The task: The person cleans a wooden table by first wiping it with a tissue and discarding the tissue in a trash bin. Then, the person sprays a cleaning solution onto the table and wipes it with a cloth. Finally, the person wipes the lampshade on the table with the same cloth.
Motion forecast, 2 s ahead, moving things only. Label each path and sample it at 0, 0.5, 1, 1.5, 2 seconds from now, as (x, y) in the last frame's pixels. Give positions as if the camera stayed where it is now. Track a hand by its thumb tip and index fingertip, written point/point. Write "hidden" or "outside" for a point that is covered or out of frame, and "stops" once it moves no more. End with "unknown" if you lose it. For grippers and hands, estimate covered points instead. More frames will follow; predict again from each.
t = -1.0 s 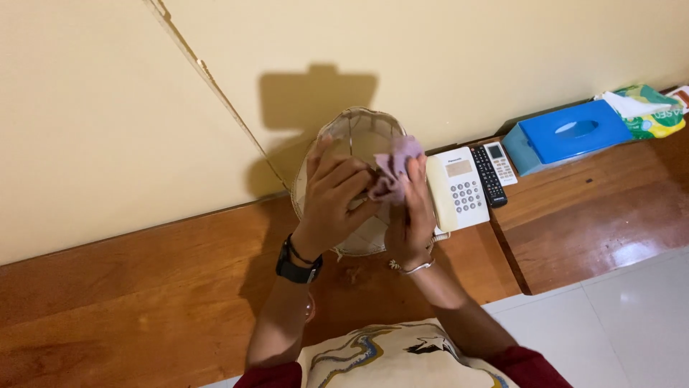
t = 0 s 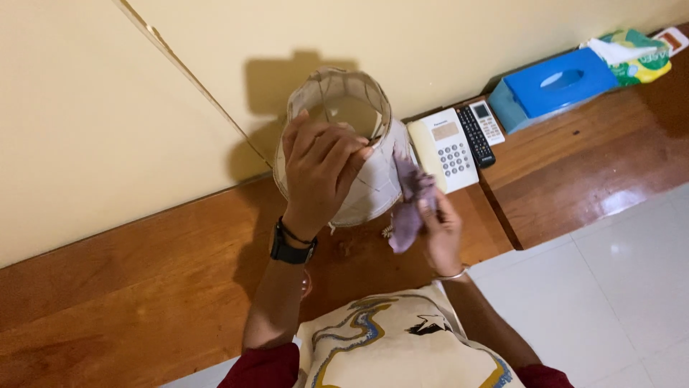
purple cleaning cloth: (410, 205) (398, 242) (420, 242) (472, 253) (447, 273)
left hand: (371, 147)/(360, 150) (366, 163)/(362, 146) (327, 227)/(303, 200) (330, 291)/(314, 274) (299, 319)/(253, 281)
right hand: (422, 201)/(425, 181) (409, 247)/(410, 231) (427, 242)/(432, 235) (491, 260)/(494, 238) (444, 297)/(435, 278)

